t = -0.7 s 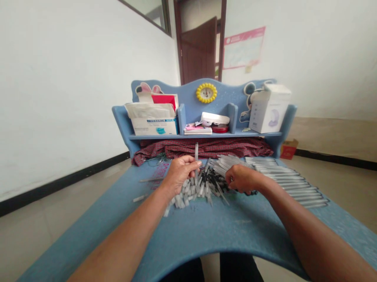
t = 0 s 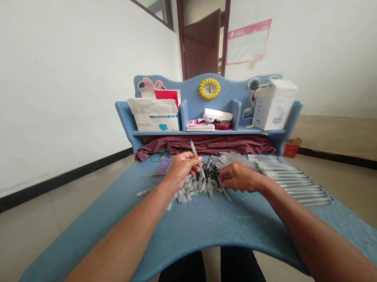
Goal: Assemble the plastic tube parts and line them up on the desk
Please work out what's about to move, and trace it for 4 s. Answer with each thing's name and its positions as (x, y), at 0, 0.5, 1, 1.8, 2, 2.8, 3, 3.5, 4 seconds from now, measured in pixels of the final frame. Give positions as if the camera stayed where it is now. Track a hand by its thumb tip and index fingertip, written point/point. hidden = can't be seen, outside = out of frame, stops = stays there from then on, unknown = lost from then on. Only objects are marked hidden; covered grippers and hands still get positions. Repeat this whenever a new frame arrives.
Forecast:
clear plastic pen cap: hidden hidden hidden (212, 180) (211, 179) (210, 173) (211, 172) (211, 172) (209, 166)
left hand: (204, 159)/(200, 161) (206, 161)/(202, 163) (207, 162)/(203, 164) (202, 157)/(200, 158) (203, 157)/(200, 159) (202, 158)/(198, 158) (202, 158)/(198, 158) (202, 158)/(199, 158) (200, 150)/(197, 152)
right hand: (227, 185)/(223, 189) (222, 188)/(219, 186) (222, 191)/(222, 187) (215, 185)/(218, 182) (214, 185)/(217, 183) (208, 175)/(210, 176) (209, 174)/(212, 176) (210, 174)/(212, 176) (211, 166)/(208, 170)

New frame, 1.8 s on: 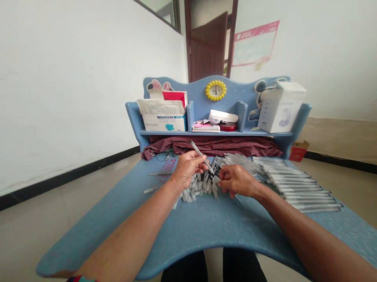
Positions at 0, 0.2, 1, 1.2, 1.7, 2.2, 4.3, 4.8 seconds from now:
translucent plastic pen tube: (203, 157) (203, 158) (202, 158) (203, 157) (203, 157) (203, 152) (270, 161) hidden
clear plastic pen cap: (217, 180) (216, 180) (216, 173) (217, 173) (217, 172) (215, 167) hidden hidden
left hand: (208, 157)/(205, 158) (209, 157)/(206, 159) (208, 158)/(204, 158) (208, 158)/(204, 158) (208, 159)/(205, 158) (207, 150)/(204, 152) (220, 169)/(214, 176) (218, 170)/(213, 178)
right hand: (220, 185)/(223, 182) (219, 186)/(222, 183) (214, 175)/(216, 176) (214, 174)/(217, 176) (215, 174)/(217, 176) (217, 166)/(214, 170) (280, 162)/(278, 163) (240, 183)/(239, 182)

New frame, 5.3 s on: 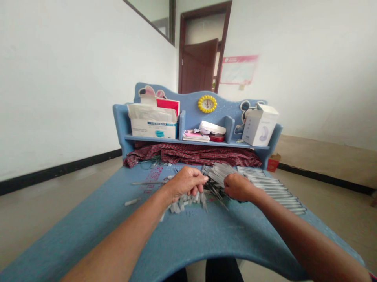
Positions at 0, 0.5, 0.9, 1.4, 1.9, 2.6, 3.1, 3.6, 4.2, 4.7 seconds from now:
translucent plastic pen tube: hidden hidden hidden hidden hidden hidden (231, 169) (219, 167) (205, 160) (206, 161)
thin pen ink refill: hidden hidden hidden hidden hidden (200, 166) (189, 158) (185, 154) (193, 154) hidden
left hand: (209, 178)/(203, 188) (209, 173)/(206, 179) (206, 171)/(204, 177) (211, 182)/(214, 184) (206, 181)/(210, 184) (205, 169)/(202, 168) (190, 158)/(186, 157) (185, 154)/(180, 153) (197, 158)/(194, 158) (205, 160)/(207, 156)
right hand: (228, 188)/(228, 190) (221, 181)/(222, 187) (222, 178)/(223, 183) (223, 181)/(225, 187) (236, 194)/(236, 194) (222, 185)/(221, 183) (221, 175)/(222, 171) (223, 169)/(222, 166) (215, 164)/(213, 161) (213, 162)/(204, 165)

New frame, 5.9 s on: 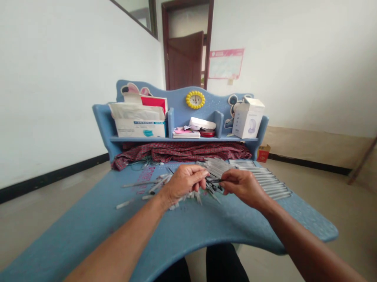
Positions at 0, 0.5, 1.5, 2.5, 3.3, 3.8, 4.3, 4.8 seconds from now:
translucent plastic pen tube: (199, 174) (204, 174) (206, 179) (206, 181) (208, 180) (209, 178) (208, 179) (210, 176)
small black end plug: (220, 181) (213, 168) (213, 176) hidden hidden hidden hidden hidden
left hand: (210, 173)/(209, 182) (208, 177)/(205, 187) (209, 180)/(205, 192) (208, 185)/(206, 193) (210, 185)/(208, 191) (210, 186)/(208, 192) (210, 186)/(207, 192) (209, 181)/(212, 181)
right hand: (221, 185)/(222, 186) (215, 171)/(215, 169) (214, 179)/(215, 176) (210, 181)/(215, 189) (213, 179)/(217, 185) (213, 176)/(219, 188) (213, 177)/(219, 189) (214, 173)/(221, 186)

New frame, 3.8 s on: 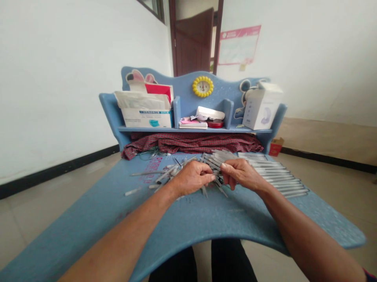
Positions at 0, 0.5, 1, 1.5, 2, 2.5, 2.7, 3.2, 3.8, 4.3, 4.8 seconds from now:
translucent plastic pen tube: (214, 171) (213, 171) (215, 169) (215, 169) (212, 167) (197, 156) (194, 153) (195, 154) (189, 152) (190, 151) (194, 153)
left hand: (215, 178)/(213, 184) (215, 178)/(212, 185) (215, 173)/(218, 173) (212, 179)/(212, 180) (209, 175)/(206, 179) (201, 160)/(197, 165) (200, 157)/(197, 161) (201, 156)/(199, 160) (196, 150)/(194, 154) stops
right hand: (219, 168)/(225, 181) (219, 170)/(225, 183) (220, 165)/(227, 180) (220, 165)/(228, 177) (223, 159)/(226, 173) (222, 173)/(222, 176) (218, 175)/(216, 177) (207, 181)/(209, 181) (211, 169)/(213, 169) (216, 171)/(216, 168) (214, 169)/(213, 165)

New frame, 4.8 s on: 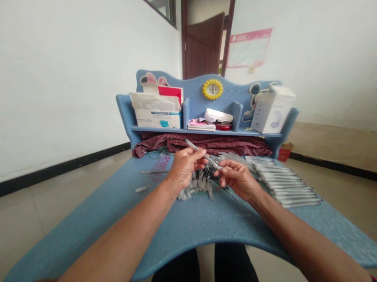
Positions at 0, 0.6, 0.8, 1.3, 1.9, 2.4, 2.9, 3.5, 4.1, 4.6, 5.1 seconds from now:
translucent plastic pen tube: (203, 154) (204, 157) (206, 158) (205, 155) (205, 177) (259, 155) (262, 161) hidden hidden hidden hidden
left hand: (207, 152)/(205, 153) (211, 156)/(208, 158) (213, 157)/(210, 159) (214, 155)/(211, 157) (216, 170)/(209, 174) (218, 161)/(212, 171) (217, 167)/(209, 176) (211, 168)/(205, 176) (204, 174)/(200, 178) (204, 176)/(201, 180) (203, 173)/(200, 177)
right hand: (223, 171)/(221, 166) (218, 172)/(216, 177) (219, 173)/(218, 178) (217, 172)/(217, 178) (218, 174)/(206, 164) (268, 158)/(263, 157) (278, 166)/(278, 163) (233, 177)/(230, 179) (224, 181)/(226, 181) (220, 186)/(225, 185) (223, 180)/(225, 186)

